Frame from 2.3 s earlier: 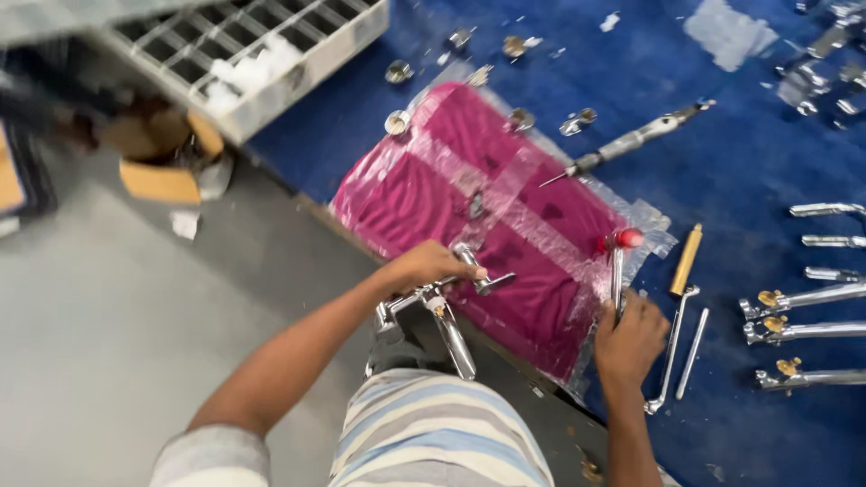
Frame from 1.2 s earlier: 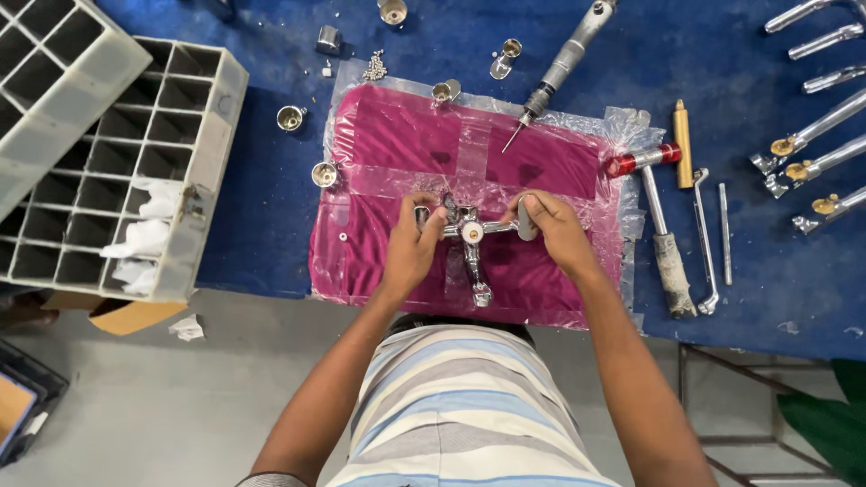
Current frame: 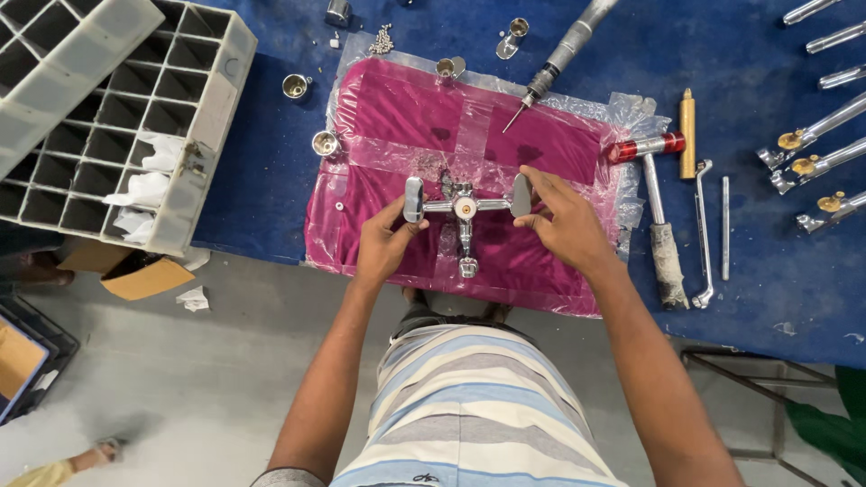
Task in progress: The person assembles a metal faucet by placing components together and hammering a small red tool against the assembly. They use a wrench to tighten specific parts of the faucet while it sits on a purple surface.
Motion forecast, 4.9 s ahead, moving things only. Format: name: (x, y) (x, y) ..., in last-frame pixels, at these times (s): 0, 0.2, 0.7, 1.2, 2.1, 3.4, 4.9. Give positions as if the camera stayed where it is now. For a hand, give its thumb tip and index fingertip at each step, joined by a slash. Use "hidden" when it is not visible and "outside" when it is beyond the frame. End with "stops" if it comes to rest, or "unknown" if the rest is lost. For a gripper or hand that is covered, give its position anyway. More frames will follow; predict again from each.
chrome faucet body: (464, 211) (465, 212) (465, 213) (460, 220) (473, 253) (491, 310) (426, 319)
red-headed mallet: (656, 203) (656, 203) (656, 203) (656, 203) (656, 203) (656, 203) (443, 264)
chrome lever handle: (413, 200) (414, 201) (414, 202) (419, 228) (426, 272) hidden hidden
left hand: (427, 223)/(417, 191) (428, 223)/(418, 192) (428, 225)/(422, 196) (457, 212)/(450, 164) (487, 238)/(476, 231) (516, 301)/(493, 319) (428, 272)/(433, 282)
right hand: (514, 224)/(522, 166) (516, 225)/(523, 165) (518, 229)/(520, 166) (526, 232)/(524, 158) (555, 219)/(543, 224) (571, 256)/(542, 265) (450, 271)/(452, 254)

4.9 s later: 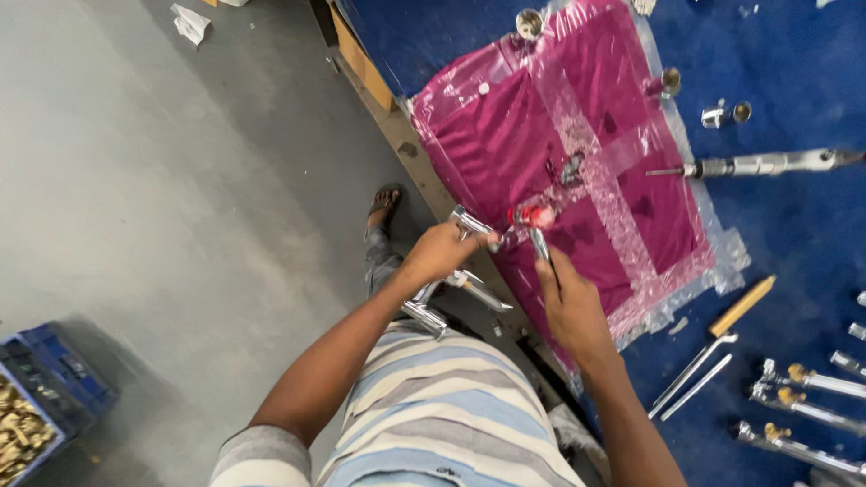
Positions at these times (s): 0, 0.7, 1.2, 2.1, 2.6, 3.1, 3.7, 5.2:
chrome faucet body: (449, 275) (460, 264) (464, 263) (547, 229) (554, 229) (547, 232) (553, 177) (532, 205)
red-headed mallet: (545, 260) (565, 274) (549, 270) (539, 326) (580, 304) (570, 297) (616, 298) (630, 294)
chrome lever handle: hidden hidden hidden (498, 205) (524, 169) (515, 173) (509, 140) hidden
left hand: (492, 242)/(472, 247) (502, 236)/(479, 231) (506, 239)/(479, 238) (612, 241)/(580, 239) (599, 246)/(632, 235) (594, 244)/(618, 233) (464, 167)/(516, 118) (542, 186)/(500, 190)
right hand: (539, 269)/(542, 252) (555, 283)/(548, 271) (550, 269)/(551, 258) (542, 320)/(548, 313) (608, 300)/(593, 289) (611, 285)/(599, 280) (607, 262)/(668, 240) (545, 218)/(551, 187)

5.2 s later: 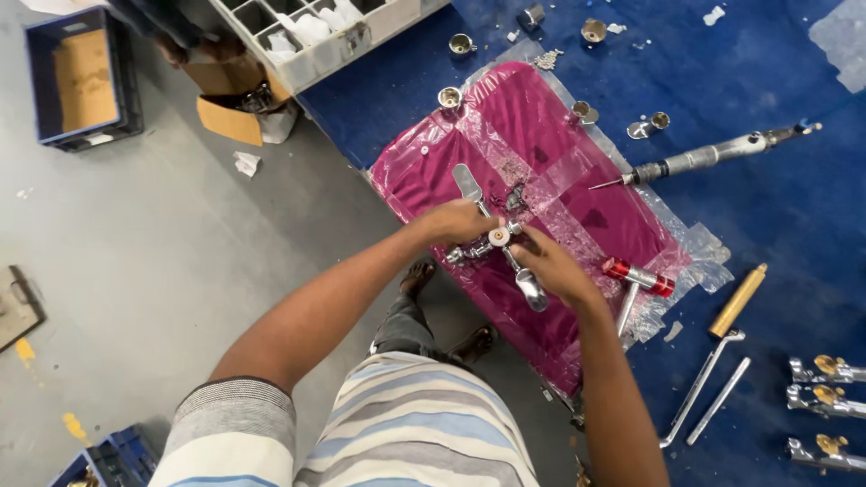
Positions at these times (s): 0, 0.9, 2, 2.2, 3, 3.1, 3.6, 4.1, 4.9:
chrome faucet body: (499, 239) (422, 246) (433, 254) (435, 251) (488, 335) (496, 346) (543, 253) (507, 212) (509, 220)
red-headed mallet: (622, 322) (622, 322) (526, 245) (534, 230) (593, 288) stops
chrome lever handle: hidden hidden hidden hidden hidden hidden (493, 228) (458, 177) (479, 178)
left hand: (505, 222)/(476, 235) (468, 237)/(456, 246) (478, 226)/(459, 251) (478, 229)/(460, 254) (439, 399)/(450, 353) (422, 393)/(447, 364) (521, 194)/(571, 210) (439, 171)/(459, 177) (468, 123)/(502, 141)
right hand: (512, 248)/(517, 226) (500, 285)/(509, 280) (502, 233)/(500, 242) (517, 231)/(511, 228) (542, 303)/(508, 252) (552, 322)/(523, 281) (526, 285)/(530, 288) (570, 259)/(581, 251) (621, 237)/(580, 210)

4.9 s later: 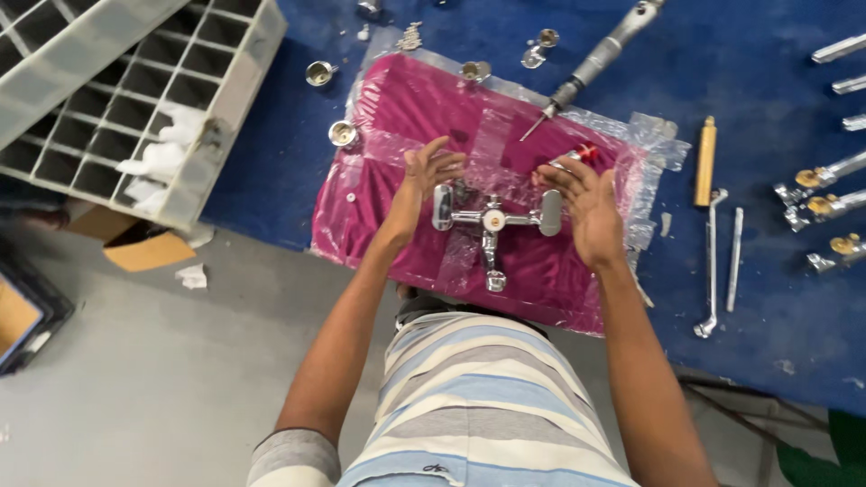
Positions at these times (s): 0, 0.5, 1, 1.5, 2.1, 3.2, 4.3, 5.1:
chrome faucet body: (494, 222) (494, 222) (494, 222) (502, 219) (528, 245) (519, 247) (489, 217) (504, 214)
red-headed mallet: (602, 216) (602, 216) (591, 203) (602, 208) (568, 218) (642, 241) (634, 233) (634, 233)
left hand: (406, 155)/(445, 137) (462, 148)/(476, 131) (401, 227)/(408, 208) (455, 211)/(467, 196) (520, 241)/(515, 232) (510, 256)/(503, 247) (455, 232)/(443, 193) (467, 189)/(447, 199)
right hand: (615, 170)/(558, 160) (600, 177)/(564, 152) (619, 248)/(629, 229) (595, 237)/(613, 213) (541, 242)/(548, 207) (617, 277)/(635, 247) (511, 257)/(503, 201) (476, 255)/(488, 264)

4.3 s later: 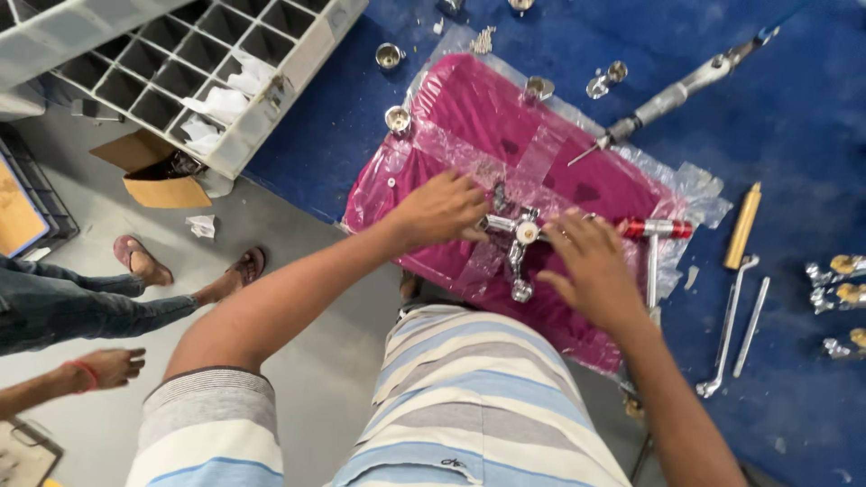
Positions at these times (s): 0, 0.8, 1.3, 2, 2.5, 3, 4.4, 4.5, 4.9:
chrome faucet body: (525, 234) (540, 233) (542, 230) (532, 221) (527, 225) (530, 220) (539, 253) stops
steel ring wrench: (728, 326) (728, 326) (728, 326) (728, 326) (728, 326) (728, 326) (694, 321) (689, 321) (690, 308)
chrome lever handle: (474, 216) (494, 210) (507, 204) (480, 200) (484, 204) (450, 155) (469, 148) stops
left hand: (487, 243)/(482, 203) (505, 203)/(483, 208) (508, 209)/(490, 207) (471, 177)/(489, 185) (493, 167)/(496, 195) (453, 116)/(467, 133) (554, 251)/(582, 187) (553, 252)/(583, 189) (548, 253)/(585, 196)
right hand: (540, 277)/(545, 221) (507, 269)/(516, 280) (505, 269)/(517, 279) (501, 268)/(511, 272) (497, 267)/(507, 273) (491, 251)/(496, 257) (680, 339)/(624, 294) (678, 337)/(620, 292) (669, 320)/(628, 278)

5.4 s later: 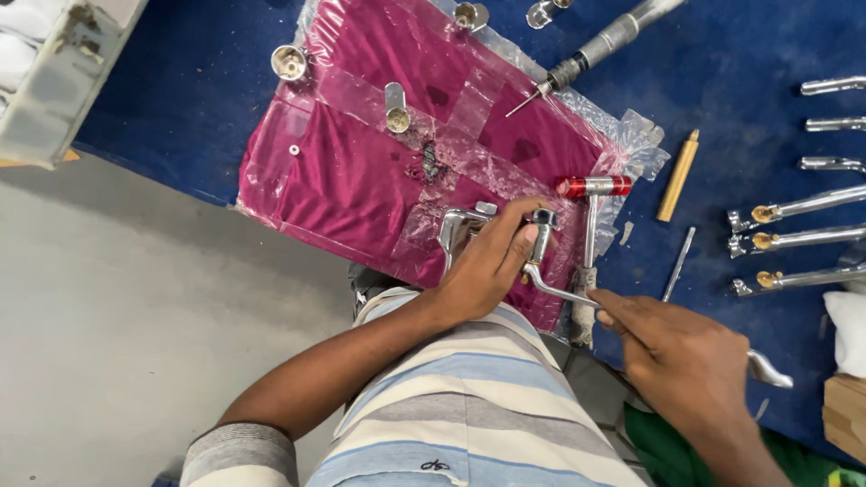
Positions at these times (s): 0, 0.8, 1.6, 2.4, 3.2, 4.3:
chrome faucet body: (494, 243) (491, 230) (471, 230) (453, 208) (449, 212) (532, 224)
steel ring wrench: (654, 325) (571, 349) (551, 340) (606, 318) (553, 333) (748, 291)
left hand: (532, 227)/(545, 203) (560, 240)/(542, 256) (544, 192)/(529, 222) (535, 181)/(529, 201) (519, 172)/(510, 206) (449, 158)/(447, 141)
right hand: (630, 322)/(598, 293) (544, 354)/(526, 297) (520, 340)/(517, 297) (578, 322)/(549, 265) (551, 342)/(539, 326) (516, 284)/(499, 265)

